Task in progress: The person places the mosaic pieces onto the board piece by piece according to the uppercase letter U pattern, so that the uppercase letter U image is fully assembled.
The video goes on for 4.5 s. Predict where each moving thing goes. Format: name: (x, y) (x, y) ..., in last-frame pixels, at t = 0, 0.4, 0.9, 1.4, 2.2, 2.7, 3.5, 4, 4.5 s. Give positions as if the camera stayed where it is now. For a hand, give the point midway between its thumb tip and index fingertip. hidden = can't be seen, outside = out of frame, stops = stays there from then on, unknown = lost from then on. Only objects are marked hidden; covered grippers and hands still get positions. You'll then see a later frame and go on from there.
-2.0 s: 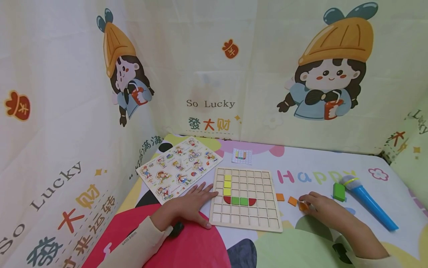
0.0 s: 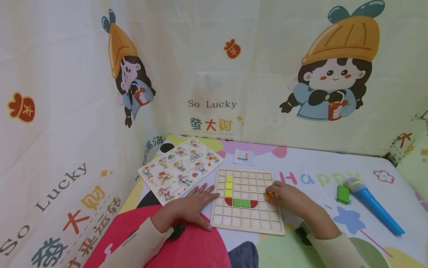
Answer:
orange square mosaic tile: (270, 197) (265, 196) (259, 196) (257, 195) stops
right hand: (269, 201) (263, 200) (258, 200) (256, 199) (253, 199) (252, 199) (268, 200) (280, 200) (282, 199)

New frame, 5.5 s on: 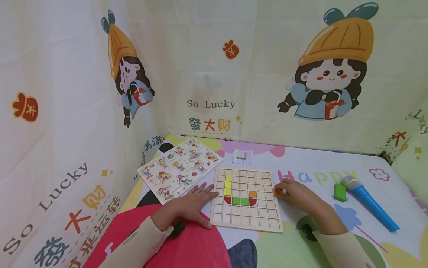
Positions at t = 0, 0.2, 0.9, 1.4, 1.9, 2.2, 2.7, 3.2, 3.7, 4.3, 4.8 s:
orange square mosaic tile: (278, 192) (274, 190) (264, 187) (260, 187) (255, 187) stops
right hand: (278, 196) (274, 194) (263, 191) (258, 191) (254, 190) (252, 189) (251, 189) (250, 189) (250, 189) (252, 190) (265, 192)

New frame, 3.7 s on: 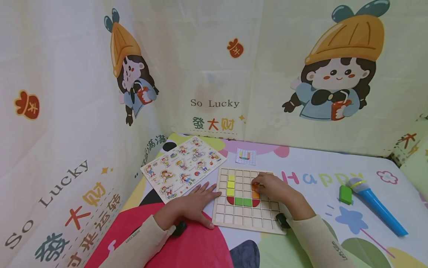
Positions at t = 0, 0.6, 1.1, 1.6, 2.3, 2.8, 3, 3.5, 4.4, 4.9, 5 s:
orange square mosaic tile: hidden hidden hidden hidden hidden (297, 204) (297, 204) (293, 201) (288, 195) (284, 189) (282, 188)
right hand: (253, 190) (255, 190) (268, 193) (282, 196) (293, 202) (299, 207) (302, 206) (294, 202) (289, 200) (284, 194) (282, 193)

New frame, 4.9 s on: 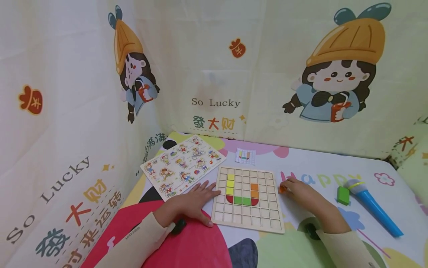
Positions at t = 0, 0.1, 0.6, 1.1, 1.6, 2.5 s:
orange square mosaic tile: (283, 189) (281, 188) (270, 186) (263, 184) (259, 181) (255, 180)
right hand: (283, 194) (281, 193) (268, 191) (262, 188) (258, 185) (254, 182)

